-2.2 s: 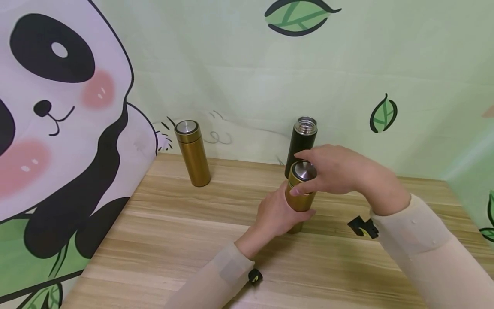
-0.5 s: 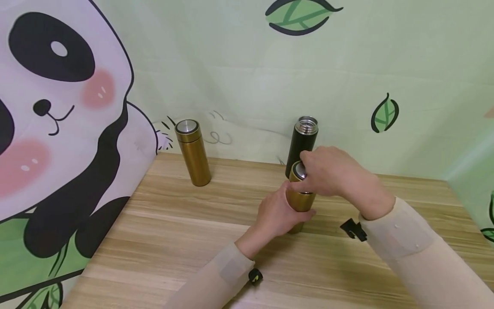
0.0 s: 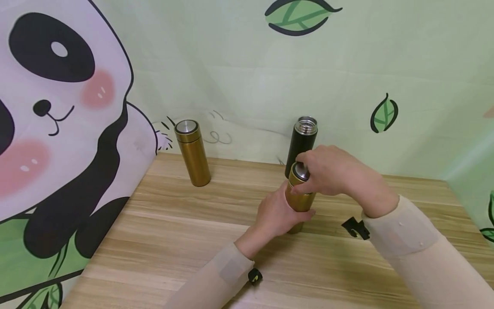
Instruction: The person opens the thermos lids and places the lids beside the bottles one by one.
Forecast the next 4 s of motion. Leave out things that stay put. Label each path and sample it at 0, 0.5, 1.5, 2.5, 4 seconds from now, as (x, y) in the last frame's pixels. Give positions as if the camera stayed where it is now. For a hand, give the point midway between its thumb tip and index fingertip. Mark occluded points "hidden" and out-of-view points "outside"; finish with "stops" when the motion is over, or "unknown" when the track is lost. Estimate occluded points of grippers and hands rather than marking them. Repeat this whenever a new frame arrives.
gold thermos lid: (300, 174) (301, 175) (303, 177) (304, 176) (325, 168)
right hand: (291, 179) (289, 177) (290, 181) (289, 180) (307, 173)

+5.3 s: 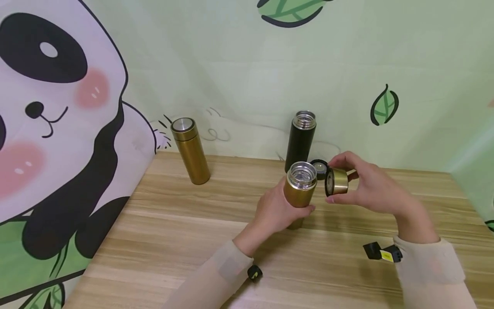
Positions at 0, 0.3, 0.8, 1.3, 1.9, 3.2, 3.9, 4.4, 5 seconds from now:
gold thermos bottle: (298, 197) (299, 196) (298, 197) (297, 197) (297, 196) (293, 193) (279, 182) (265, 171) (254, 160)
gold thermos lid: (337, 182) (336, 187) (335, 194) (335, 196) (332, 201) (323, 205) (312, 202) (299, 192) (283, 181)
left hand: (297, 189) (298, 189) (297, 190) (297, 191) (297, 192) (288, 199) (277, 190) (264, 180) (255, 168)
right hand: (318, 180) (318, 184) (318, 190) (318, 192) (314, 197) (309, 201) (299, 195) (288, 186) (275, 176)

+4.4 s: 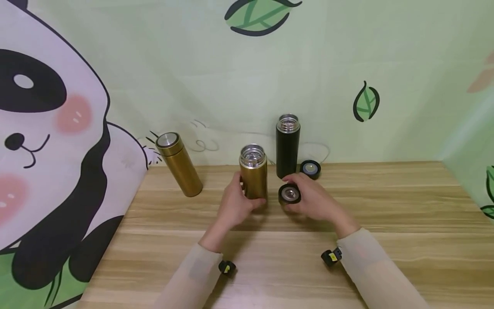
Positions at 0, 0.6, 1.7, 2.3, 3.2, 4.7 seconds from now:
gold thermos bottle: (255, 177) (243, 167) (234, 156) (231, 154) stops
gold thermos lid: (289, 195) (274, 185) (258, 175) stops
left hand: (254, 185) (244, 174) (236, 162) (233, 160) (232, 159) (208, 183)
right hand: (279, 190) (265, 180) (252, 172) (250, 169) (249, 167) (226, 180)

